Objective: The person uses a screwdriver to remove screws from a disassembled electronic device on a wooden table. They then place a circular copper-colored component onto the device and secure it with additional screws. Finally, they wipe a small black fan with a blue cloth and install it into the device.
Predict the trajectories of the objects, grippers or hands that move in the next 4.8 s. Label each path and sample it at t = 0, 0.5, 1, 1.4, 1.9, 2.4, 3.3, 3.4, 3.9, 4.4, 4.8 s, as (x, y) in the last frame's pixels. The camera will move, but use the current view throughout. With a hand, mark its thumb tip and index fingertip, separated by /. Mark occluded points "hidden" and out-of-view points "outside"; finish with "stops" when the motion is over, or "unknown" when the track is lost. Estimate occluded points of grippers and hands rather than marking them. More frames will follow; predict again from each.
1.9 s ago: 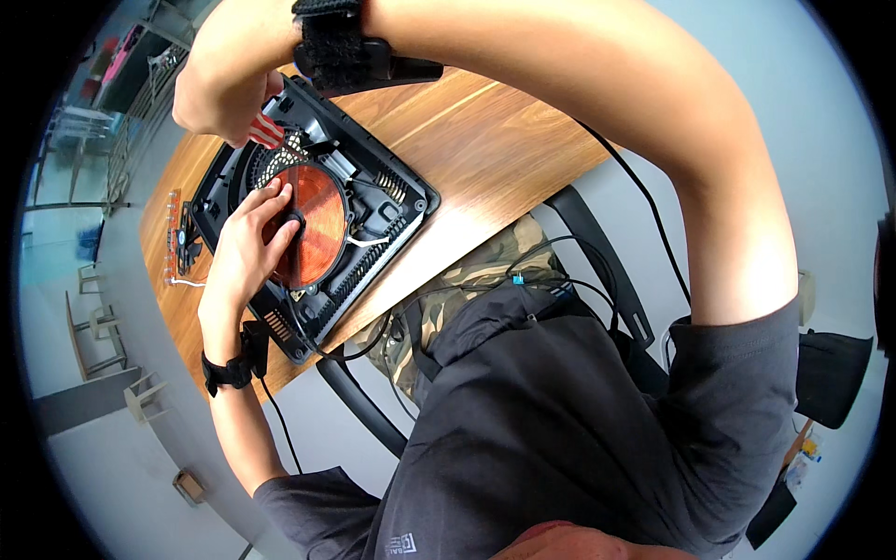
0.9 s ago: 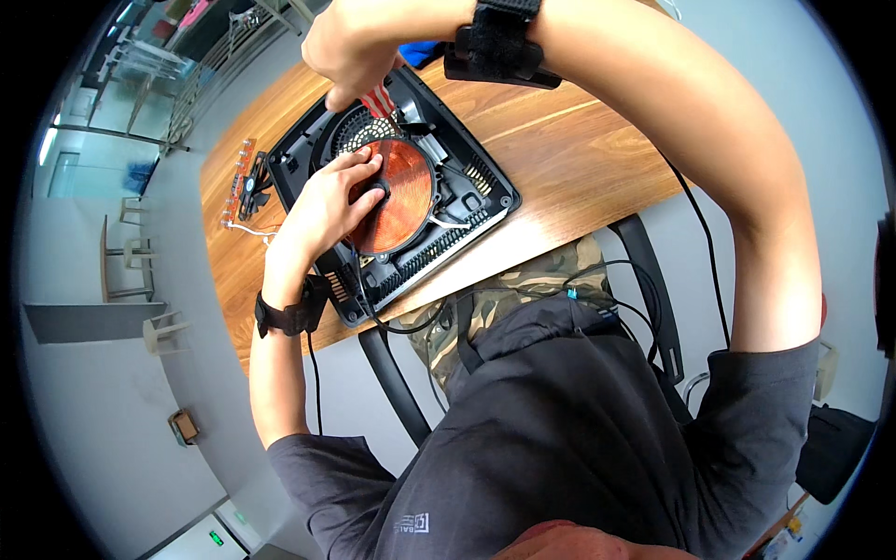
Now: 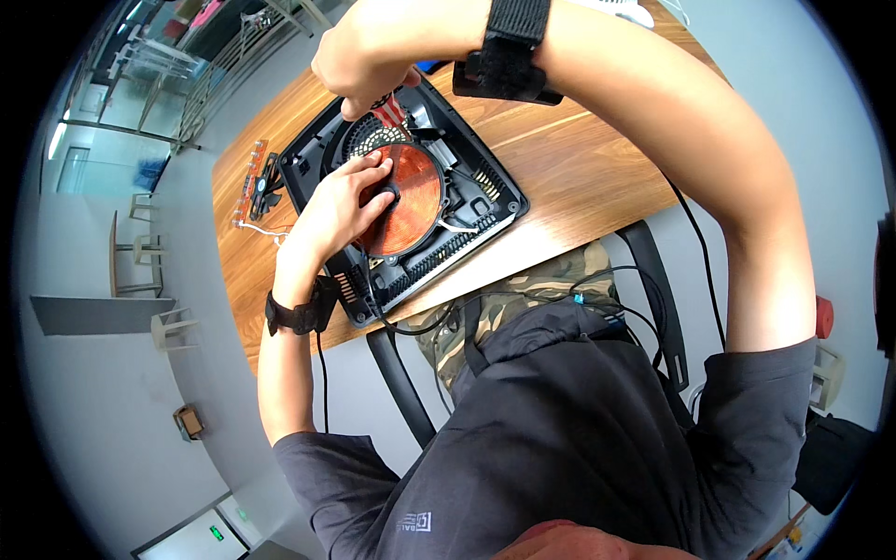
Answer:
red-and-white striped screwdriver: (389, 111) (386, 112) (383, 117) (381, 109) (389, 112) (386, 115) (479, 39) (477, 48) (487, 66) (506, 105) (509, 106)
left hand: (387, 196)/(387, 164) (386, 197)/(385, 166) (385, 199)/(385, 166) (387, 199)/(384, 166) (386, 198)/(386, 165) (384, 197)/(384, 164) (387, 197)/(386, 163) (386, 199)/(387, 164) (388, 197)/(388, 163) (392, 196)/(391, 162) (345, 196)/(344, 170)
right hand: (367, 101)/(373, 82) (395, 83)/(397, 82) (380, 91)/(365, 82) (348, 96)/(346, 76) (390, 95)/(387, 83) (366, 109)/(373, 84) (464, 27)/(507, 22) (469, 41)/(512, 34) (485, 62)/(518, 56) (522, 128)/(531, 113) (514, 131)/(542, 117)

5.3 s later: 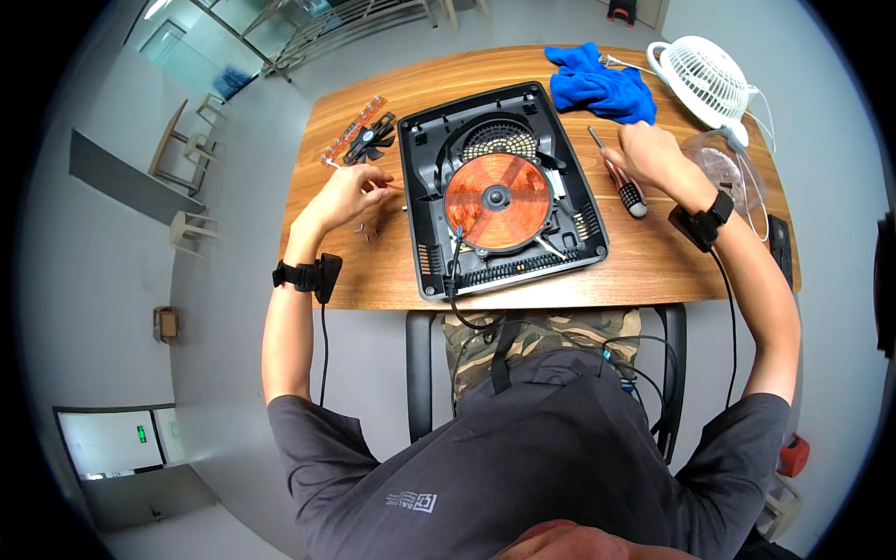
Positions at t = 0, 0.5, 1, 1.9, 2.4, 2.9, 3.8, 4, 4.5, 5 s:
small black cooling fan: (370, 140) (370, 140) (370, 140) (374, 142) (352, 97) (402, 97) (465, 51) (489, 55) (585, 51) (576, 63)
blue cloth: (599, 87) (599, 87) (599, 87) (599, 87) (599, 87) (584, 82) (500, 66) (511, 57) (613, 73) (622, 75)
left hand: (385, 191)/(387, 181) (441, 235)/(438, 221) (451, 233)/(441, 221) (362, 155)/(358, 139) (341, 112)/(350, 115) (382, 105)/(400, 107) (470, 46)/(481, 40) (487, 42)/(498, 35) (583, 54)/(591, 48) (579, 54)/(581, 44)
right hand: (602, 154)/(628, 147) (523, 171)/(524, 156) (525, 171)/(527, 159) (520, 177)/(522, 165) (518, 175)/(522, 162) (579, 92)/(574, 69) (487, 48)/(491, 9) (505, 48)/(508, 9) (610, 42)/(616, 12) (589, 50)/(585, 22)

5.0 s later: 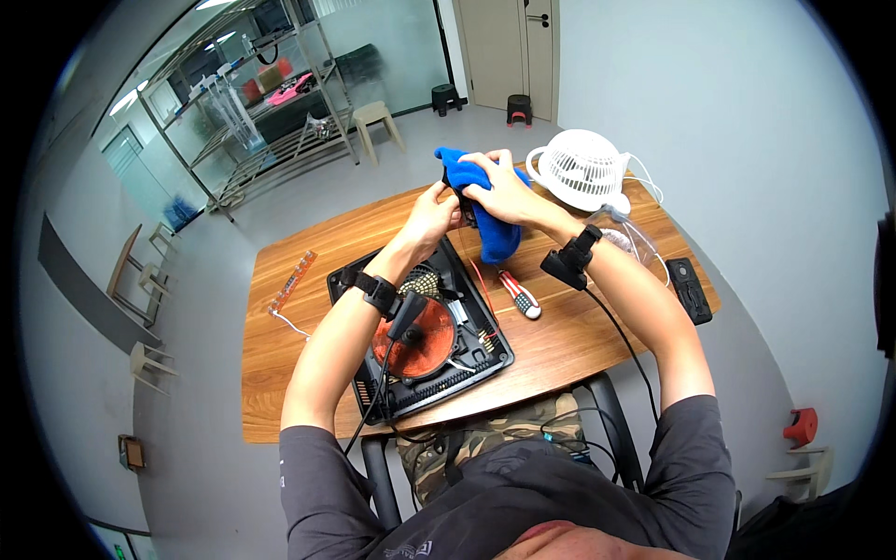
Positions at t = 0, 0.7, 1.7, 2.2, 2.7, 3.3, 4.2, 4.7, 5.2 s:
small black cooling fan: (461, 200) (472, 189) (451, 189) (438, 191) (434, 186) (437, 183) (445, 193) (456, 204) (443, 205)
blue cloth: (490, 207) (504, 204) (492, 217) (487, 224) (488, 228) (491, 232) (489, 237) (484, 173) (522, 202)
left hand: (461, 193)/(463, 181) (475, 196)/(475, 183) (459, 201)/(457, 187) (446, 196)/(441, 186) (442, 192)/(431, 180) (449, 198)/(430, 178) (456, 213)/(438, 187) (463, 217)/(446, 204) (438, 217)/(428, 199)
right hand: (466, 189)/(461, 162) (495, 156)/(506, 146) (466, 184)/(466, 162) (465, 204)/(459, 181) (462, 205)/(455, 179) (458, 204)/(453, 180) (459, 201)/(457, 181) (469, 202)/(458, 170) (516, 192)/(506, 166)

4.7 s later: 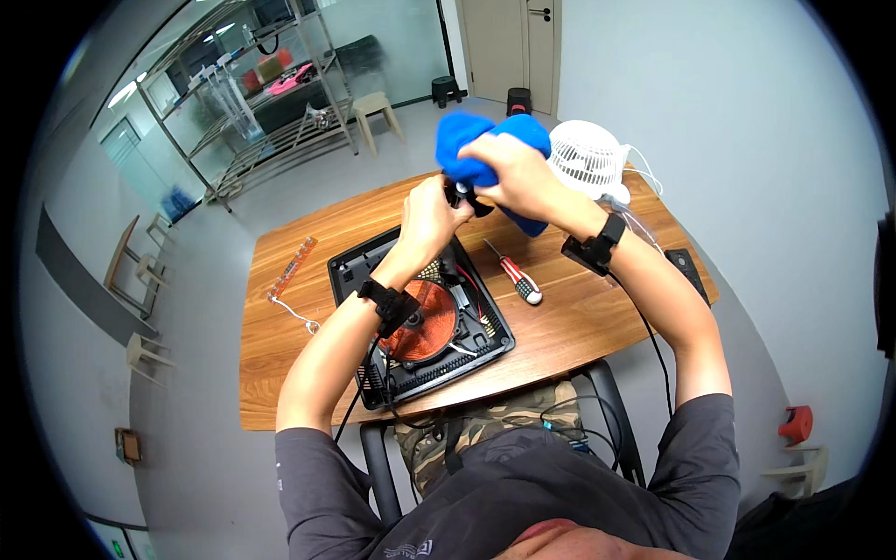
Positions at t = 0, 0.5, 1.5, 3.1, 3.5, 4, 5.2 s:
small black cooling fan: (461, 189) (447, 189) (386, 253) (414, 270) stops
blue cloth: (490, 157) (526, 188) (545, 218) stops
left hand: (467, 202)/(450, 190) (442, 201)/(432, 184) (375, 264)/(373, 246) (400, 284)/(401, 267) (393, 289)/(400, 271) (376, 299)/(384, 281) (373, 298)/(380, 286)
right hand: (474, 186)/(464, 155) (519, 179)/(510, 153) (461, 227)/(456, 212) (448, 259)/(442, 247) stops

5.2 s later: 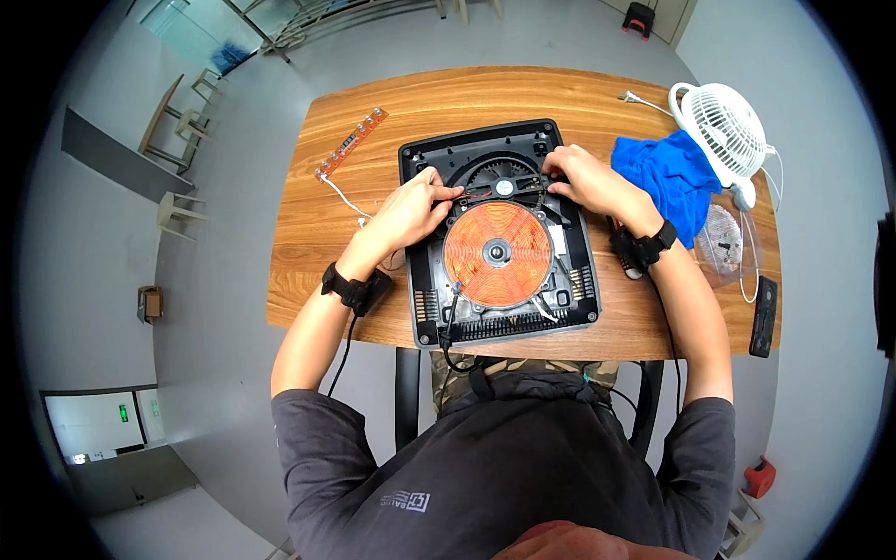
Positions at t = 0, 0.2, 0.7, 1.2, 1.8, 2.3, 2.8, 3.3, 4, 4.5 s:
small black cooling fan: (504, 188) (503, 187) (506, 186) (505, 186) (505, 186) (504, 186) (505, 185) (492, 185) (498, 165) (496, 168)
left hand: (448, 204)/(459, 190) (447, 202)/(458, 185) (458, 202)/(458, 182) (458, 203)/(458, 183) (444, 212)/(453, 195) (441, 198)/(447, 182) (441, 212)/(447, 201) (428, 223)/(441, 199) (419, 255)/(421, 244) (428, 262)/(428, 253)
right hand: (552, 188)/(549, 173) (552, 188)/(549, 173) (553, 189)/(550, 172) (553, 189)/(550, 173) (551, 189)/(550, 174) (553, 188)/(551, 175) (554, 188)/(551, 174) (505, 193)/(498, 183) (452, 222)/(436, 226) (454, 230)/(441, 231)

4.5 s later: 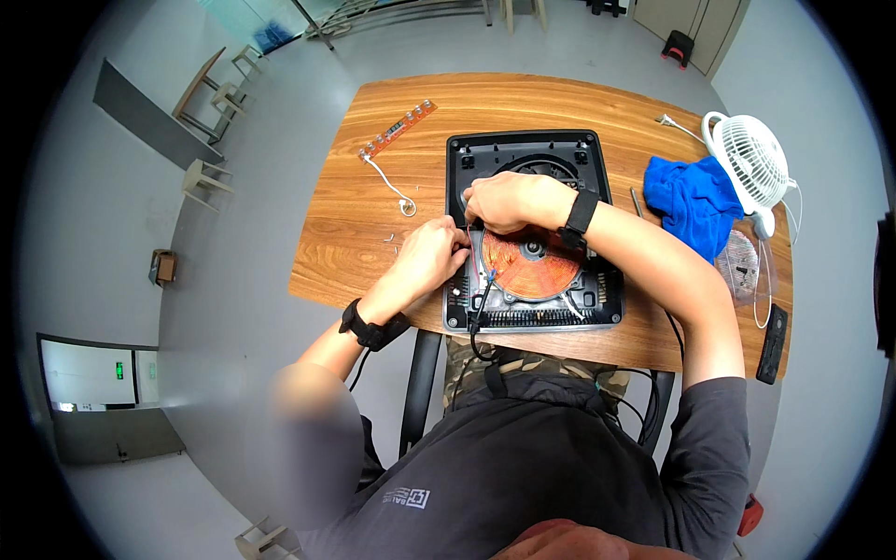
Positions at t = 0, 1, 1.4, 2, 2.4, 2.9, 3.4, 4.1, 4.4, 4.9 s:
left hand: (463, 251)/(464, 242) (467, 248)/(464, 242) (463, 246)/(464, 236) (460, 291)/(463, 278) (464, 282)/(475, 268) (464, 273)/(475, 267) (465, 264)/(465, 257) (475, 268)/(471, 260) stops

